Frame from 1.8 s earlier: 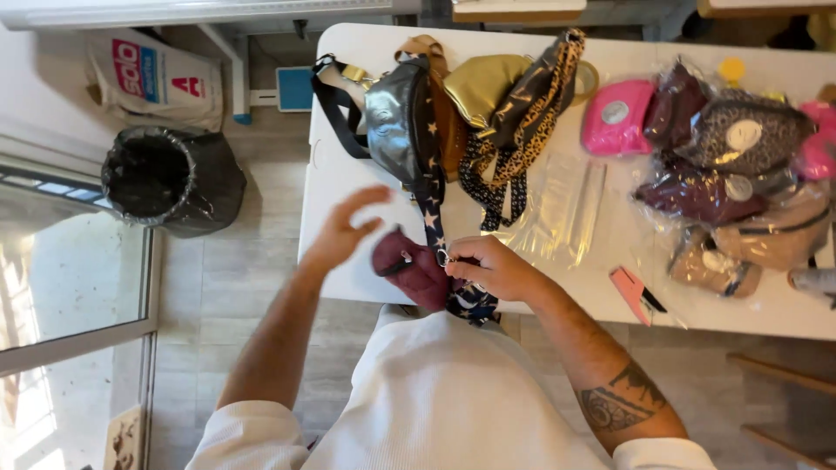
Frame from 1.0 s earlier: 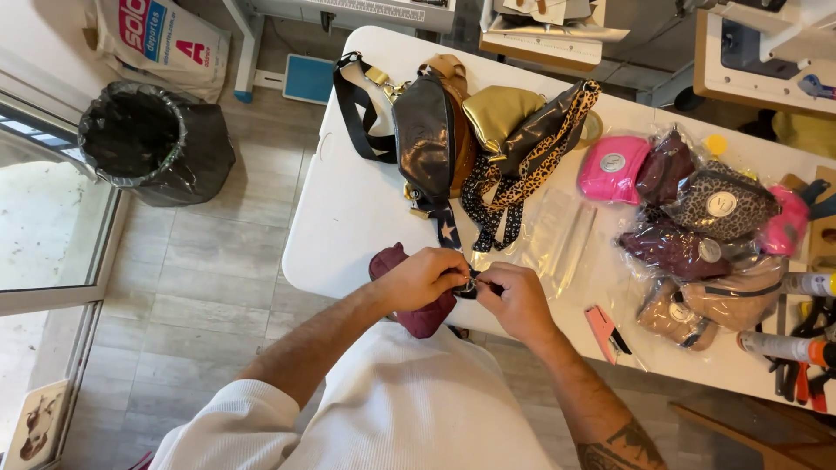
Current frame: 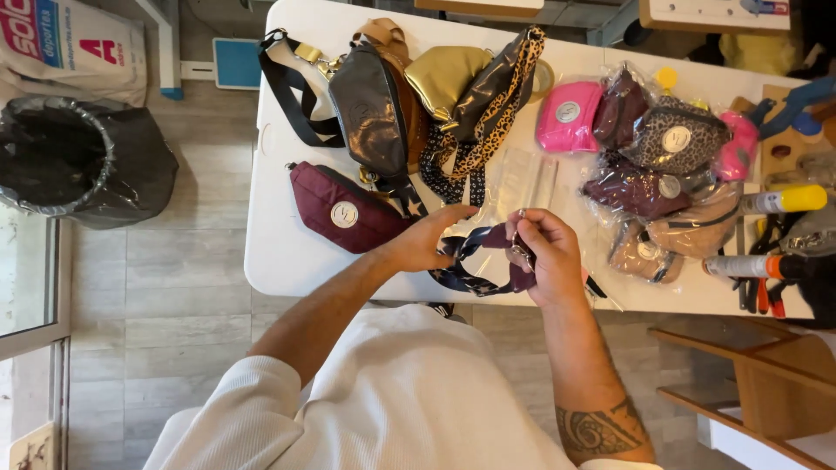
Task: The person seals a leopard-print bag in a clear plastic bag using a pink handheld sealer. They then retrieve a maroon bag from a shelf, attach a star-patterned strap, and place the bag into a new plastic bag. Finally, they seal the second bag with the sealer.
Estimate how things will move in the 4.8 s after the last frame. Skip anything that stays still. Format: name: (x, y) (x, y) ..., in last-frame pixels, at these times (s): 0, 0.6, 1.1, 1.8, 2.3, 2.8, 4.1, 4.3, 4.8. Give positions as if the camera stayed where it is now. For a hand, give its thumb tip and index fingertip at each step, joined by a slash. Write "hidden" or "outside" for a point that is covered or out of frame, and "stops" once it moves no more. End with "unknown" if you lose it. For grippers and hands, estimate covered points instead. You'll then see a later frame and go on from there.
navy star-patterned strap with maroon ends: (481, 261) (538, 262) (535, 273) (512, 258) (529, 239) (554, 251) (508, 292) (500, 283) (505, 267)
left hand: (449, 256)/(474, 212) (527, 296)/(545, 239) (516, 242)/(525, 244) (518, 240)/(534, 245) (503, 251)/(506, 255) (464, 274)/(453, 281) (442, 278)/(510, 312) (399, 238)/(497, 250) (491, 265)/(504, 252)
right hand: (521, 220)/(513, 217) (665, 224)/(629, 202) (724, 385)/(643, 361) (501, 274)/(496, 270) (584, 292)/(570, 271) (623, 221)/(616, 207) (512, 310)/(540, 291) (503, 317)/(518, 339) (521, 240)/(494, 259)

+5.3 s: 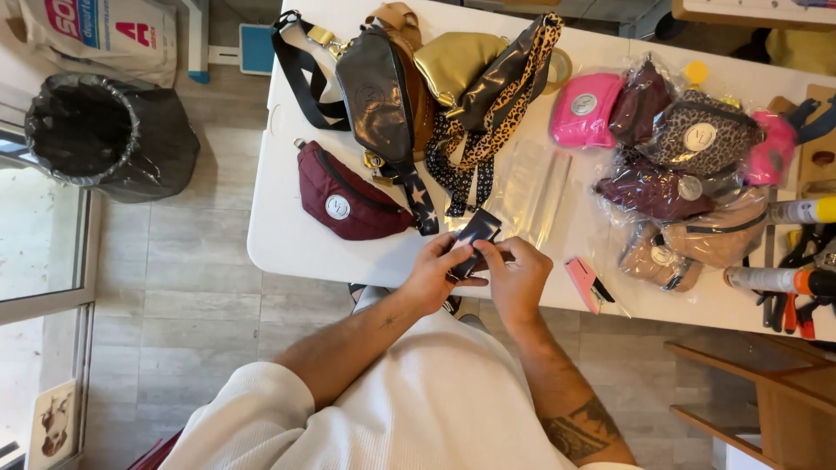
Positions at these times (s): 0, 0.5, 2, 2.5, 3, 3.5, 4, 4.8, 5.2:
maroon quilted belt bag: (347, 197) (347, 197) (322, 233) (321, 196) (385, 192) (382, 211) (382, 196) (395, 215) (410, 190)
navy star-patterned strap with maroon ends: (473, 244) (396, 287) (344, 310) (367, 249) (400, 243) (378, 266) (367, 234) hidden hidden
left hand: (474, 247)/(474, 241) (401, 307)/(400, 285) (349, 327)/(339, 308) (352, 252)/(361, 240) (387, 236)/(392, 237) (367, 254)/(369, 256) (370, 217)/(372, 225) (400, 244)/(382, 234) (415, 255)/(395, 227)
right hand: (480, 238)/(491, 257) (431, 263)/(433, 251) (360, 186)/(361, 191) (377, 208)/(376, 212) (444, 212)/(443, 214) (421, 212)/(428, 209) (398, 218)/(404, 210) (432, 206)/(432, 210) (445, 209)/(444, 212)

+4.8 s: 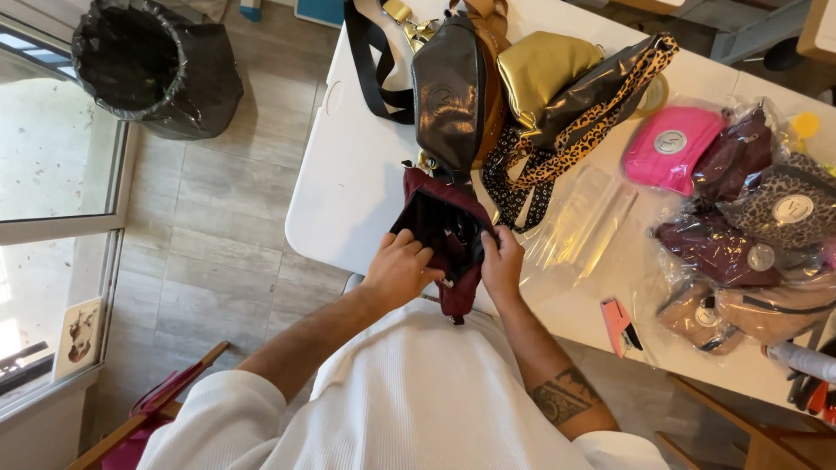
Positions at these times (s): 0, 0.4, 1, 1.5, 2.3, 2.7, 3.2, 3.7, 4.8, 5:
maroon quilted belt bag: (444, 239) (464, 214) (485, 208) (485, 213) (472, 213) (495, 217) (474, 233) (499, 302) (456, 335) (462, 331)
left hand: (445, 272)/(427, 255) (458, 285)/(440, 246) (460, 288)/(457, 244) (454, 281)/(456, 245) (435, 276)/(421, 245) (472, 265)/(454, 263) (477, 211)/(459, 236) (458, 238)/(442, 268) (450, 344)/(467, 315) (455, 326)/(458, 317)
right hand: (483, 234)/(482, 237) (496, 239)/(494, 242) (461, 277)/(471, 271) (472, 276)/(475, 279) (477, 242)/(478, 250) (499, 253)/(500, 259) (501, 269)/(481, 254) (529, 305)/(542, 273) (480, 335)/(463, 306) (509, 304)/(509, 297)

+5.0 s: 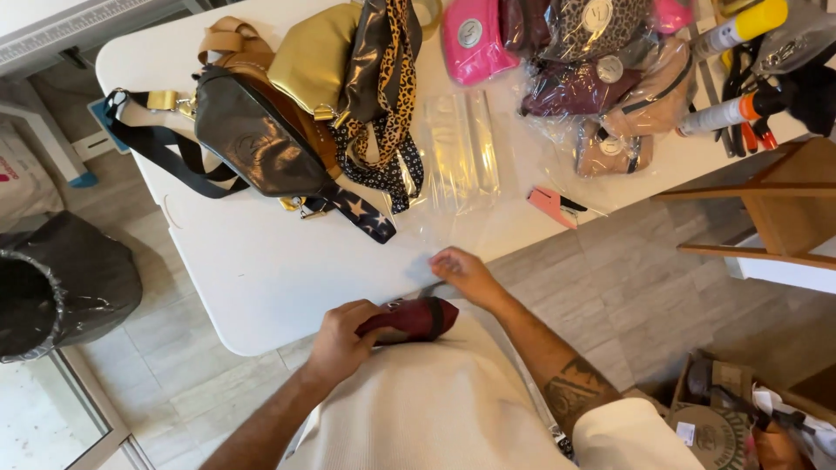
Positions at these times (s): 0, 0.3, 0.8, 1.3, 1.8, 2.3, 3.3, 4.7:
maroon quilted belt bag: (411, 320) (397, 297) (426, 268) (431, 160) (427, 170) stops
clear plastic bag: hidden (466, 165) (474, 166) (542, 98) (427, 210) (384, 207) (416, 219) (501, 220)
left hand: (391, 327)/(388, 316) (378, 310)/(379, 295) (411, 283)/(408, 270) (444, 206)/(449, 196) (410, 256)/(403, 244) (374, 261)/(377, 246) (428, 242)/(420, 234) (420, 262)/(445, 232)
right hand: (432, 268)/(433, 260) (496, 175)/(513, 171) (521, 142)/(529, 138) (537, 124)/(538, 110) (406, 262)/(403, 253) (387, 267)/(390, 252) (435, 261)/(430, 245) (555, 185)/(556, 184)

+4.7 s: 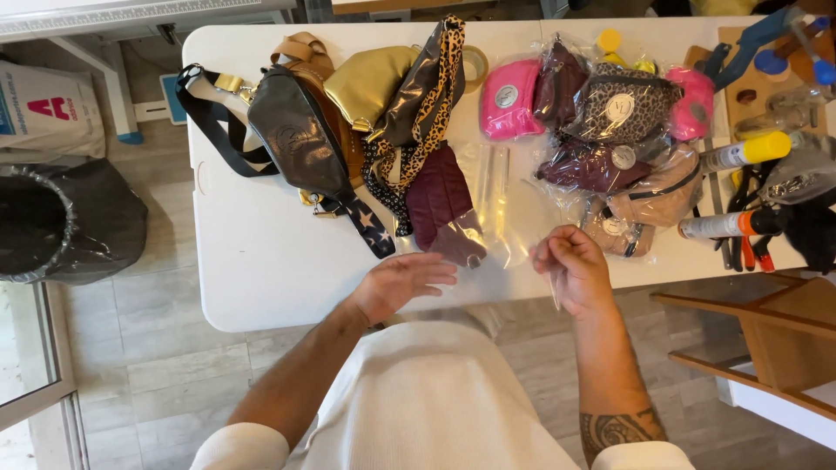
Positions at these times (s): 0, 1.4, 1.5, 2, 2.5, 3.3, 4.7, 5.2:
clear plastic bag: (494, 255) (431, 227) (421, 207) (393, 241) (371, 228) (373, 213) (317, 203) (324, 232)
left hand: (410, 273)/(441, 253) (386, 247)/(378, 231) (391, 243)/(379, 229) (384, 230)/(368, 231) (388, 240)/(389, 238) (421, 268)/(417, 283) (388, 279)/(371, 255) (347, 256)/(349, 258)
right hand: (550, 237)/(552, 237) (490, 193)/(508, 178) (432, 232)/(446, 218) (434, 232)/(431, 224) (417, 264)/(405, 248) (382, 207)/(371, 196) (367, 209)/(328, 210) (358, 245)/(349, 247)

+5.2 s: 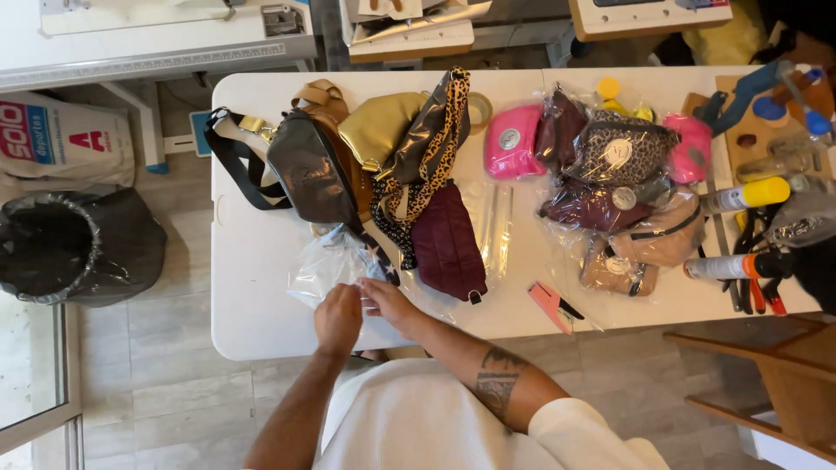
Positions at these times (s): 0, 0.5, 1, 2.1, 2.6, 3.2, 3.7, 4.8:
maroon quilted belt bag: (448, 243) (446, 244) (454, 236) (471, 268) (464, 328) (414, 328) (399, 317) (387, 290)
clear plastic bag: (333, 268) (327, 277) (319, 281) (319, 281) (320, 278) (325, 280) (319, 301) (332, 269)
left hand: (354, 291)/(356, 294) (384, 303)/(383, 288) (457, 260)/(444, 263) (468, 277)/(441, 265) (362, 307)/(367, 295) (371, 300)/(378, 294) (374, 294)/(381, 280) (387, 302)/(403, 285)
right hand: (365, 281)/(356, 282) (474, 303)/(462, 280) (471, 247)/(479, 248) (482, 275)/(489, 262) (477, 335)/(479, 312) (417, 328)/(426, 306) (390, 322)/(398, 296) (392, 302)/(400, 279)

